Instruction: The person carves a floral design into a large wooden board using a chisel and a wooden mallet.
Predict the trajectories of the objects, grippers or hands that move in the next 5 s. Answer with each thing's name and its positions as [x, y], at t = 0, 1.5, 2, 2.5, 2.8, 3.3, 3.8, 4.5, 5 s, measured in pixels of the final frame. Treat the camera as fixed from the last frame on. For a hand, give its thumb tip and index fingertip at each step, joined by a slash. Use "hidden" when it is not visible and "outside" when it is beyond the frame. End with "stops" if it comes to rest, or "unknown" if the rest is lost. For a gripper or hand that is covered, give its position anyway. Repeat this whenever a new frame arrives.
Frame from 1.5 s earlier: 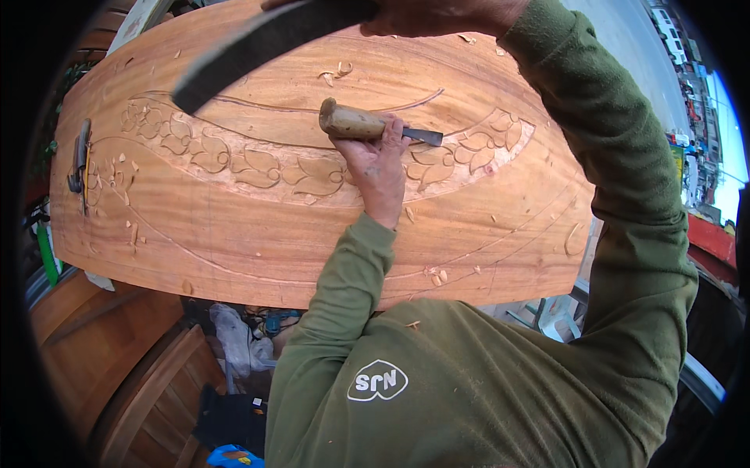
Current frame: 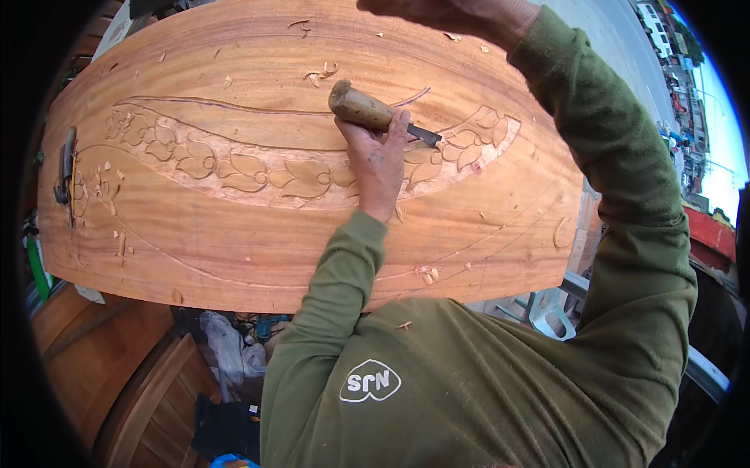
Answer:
wooden-handled chisel: [381, 117] [392, 97] [390, 92] [403, 89] [485, 187] [392, 99] [393, 98] [446, 82] [430, 74]
long dark wooden mallet block: hidden [464, 5] [383, 22] [386, 29] [536, 36] [584, 67] outside [453, 24] [572, 89]
left hand: [407, 115]/[369, 102] [413, 97]/[370, 76] [414, 88]/[381, 80] [439, 99]/[406, 82] [500, 203]/[485, 157] [409, 92]/[377, 79] [421, 96]/[387, 83] [463, 96]/[441, 66] [439, 33]/[433, 46]
right hand: [386, 3]/outside [462, 1]/outside outside [473, 24]/outside [531, 70]/outside [555, 79]/[584, 31] [479, 4]/outside [530, 49]/[479, 2] [549, 105]/[575, 67]

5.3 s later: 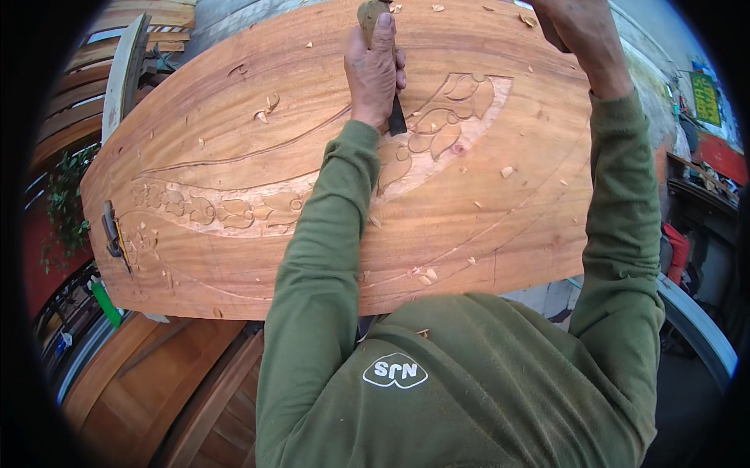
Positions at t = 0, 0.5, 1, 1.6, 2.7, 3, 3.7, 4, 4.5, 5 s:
wooden-handled chisel: [382, 61] [399, 62] [395, 65] [402, 65] [358, 71] [377, 66] [405, 124] [405, 145] [270, 293] [257, 311]
long dark wooden mallet block: [551, 26] hidden hidden [445, 1] outside outside [599, 175] [559, 189] [546, 213] [546, 213]
large carved wooden board: [319, 183] [319, 183] [319, 183] [319, 183] [319, 183] [319, 183] [319, 183] [319, 183] [319, 183] [295, 159]
left hand: [383, 18]/[392, 34] [410, 21]/[413, 38] [414, 25]/[411, 43] [419, 25]/[415, 44] [362, 26]/[367, 46] [390, 28]/[388, 47] [434, 124]/[416, 104] [423, 143]/[414, 134] [287, 278]/[271, 280] [238, 302]/[232, 298]
right hand: outside [468, 12]/outside [474, 16]/outside [479, 35]/outside [442, 1]/outside [461, 11]/outside [556, 203]/[581, 176] [548, 226]/[583, 192] [594, 227]/[617, 222] [606, 208]/[606, 207]

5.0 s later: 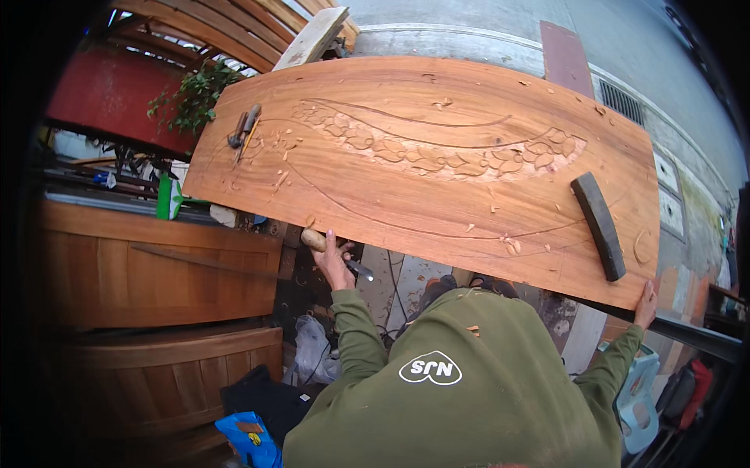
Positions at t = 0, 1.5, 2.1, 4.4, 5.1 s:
wooden-handled chisel: [335, 254] [325, 247] [307, 263] [528, 205] [534, 194]
long dark wooden mallet block: [600, 225] [600, 225] [600, 225] [589, 278] [555, 238]
left hand: [328, 232]/[319, 232] [324, 224]/[323, 227] [312, 236]/[311, 241] [529, 231]/[541, 219] [542, 221]/[547, 206]
right hand: [649, 280]/[649, 286] [654, 284]/[654, 295] [656, 282]/[660, 288] [553, 294]/[560, 298] [514, 243]/[534, 257]

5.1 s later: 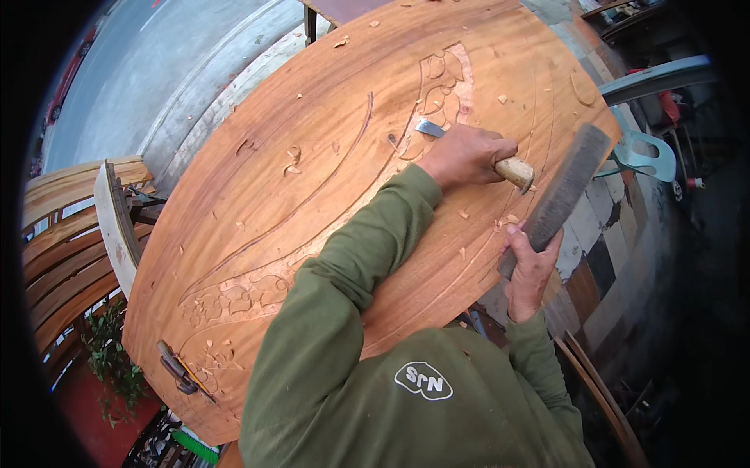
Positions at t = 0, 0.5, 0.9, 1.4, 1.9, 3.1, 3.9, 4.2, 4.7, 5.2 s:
long dark wooden mallet block: [558, 199] [570, 229] [536, 202] [564, 212] [565, 233] [529, 196] [537, 196] [532, 199] [527, 202] [582, 234]
right hand: [514, 228]/[536, 216] [515, 226]/[534, 222] [506, 221]/[527, 218] [514, 220]/[536, 216] [528, 249]/[547, 237] [492, 231]/[514, 222] [507, 234]/[530, 217] [499, 234]/[518, 221] [492, 230]/[513, 218] [534, 262]/[558, 238]

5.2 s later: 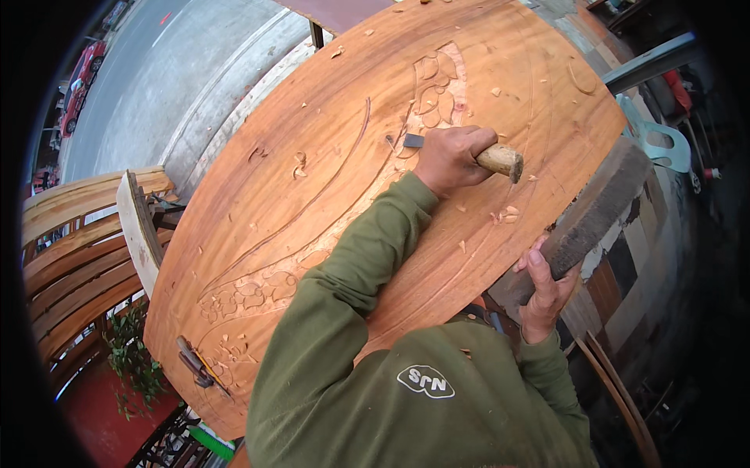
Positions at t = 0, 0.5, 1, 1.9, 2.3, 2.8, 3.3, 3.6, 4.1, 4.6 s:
wooden-handled chisel: [465, 152] [463, 155] [465, 162] [408, 125] [349, 176] [347, 229] [374, 184] [374, 185] [326, 262] [436, 301]
long dark wooden mallet block: [582, 222] [552, 217] [583, 217] [535, 201] [518, 195] [522, 194] [557, 157] [563, 116] [567, 102] [567, 126]
left hand: [498, 158]/[487, 149] [497, 163]/[483, 155] [493, 167]/[485, 158] [433, 112]/[432, 97] [374, 172]/[360, 163] [368, 218]/[357, 205] [399, 179]/[386, 167] [394, 183]/[383, 167] [333, 248]/[320, 249] [440, 293]/[425, 301]
right hand: [532, 254]/[559, 228] [494, 242]/[518, 225] [526, 247]/[551, 225] [496, 233]/[510, 214] [484, 233]/[497, 212] [490, 232]/[502, 206] [542, 199]/[546, 177] [558, 156]/[559, 138] [587, 137]/[594, 107] [579, 123]/[564, 90]

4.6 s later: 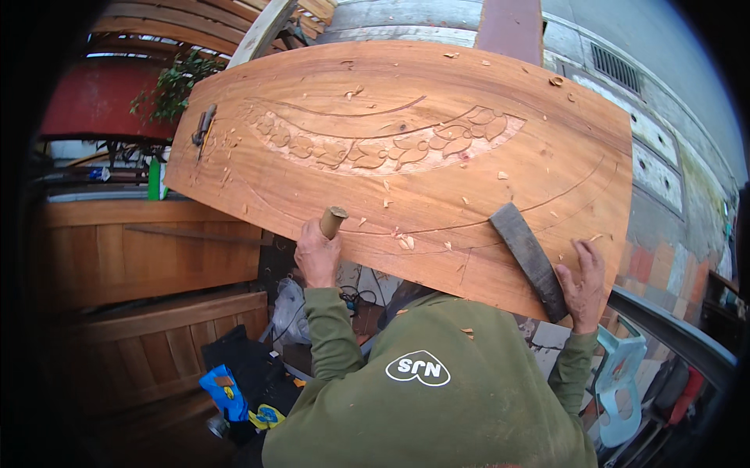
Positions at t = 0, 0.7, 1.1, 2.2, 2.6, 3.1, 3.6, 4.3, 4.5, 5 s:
wooden-handled chisel: [326, 234] [334, 219] [361, 161] [357, 281] [358, 274] [359, 266] stops
left hand: [333, 233]/[321, 225] [349, 216]/[334, 203] [366, 157]/[369, 144] [366, 272]/[355, 250] [367, 275]/[355, 246] [363, 265]/[358, 252] [364, 265]/[358, 255] [366, 269]/[359, 243] [367, 268]/[361, 249] [365, 270]/[361, 253]
right hand: [550, 277]/[571, 246] [579, 234]/[585, 212] [582, 248]/[590, 228] [598, 289]/[614, 277] [589, 283]/[610, 270] stops

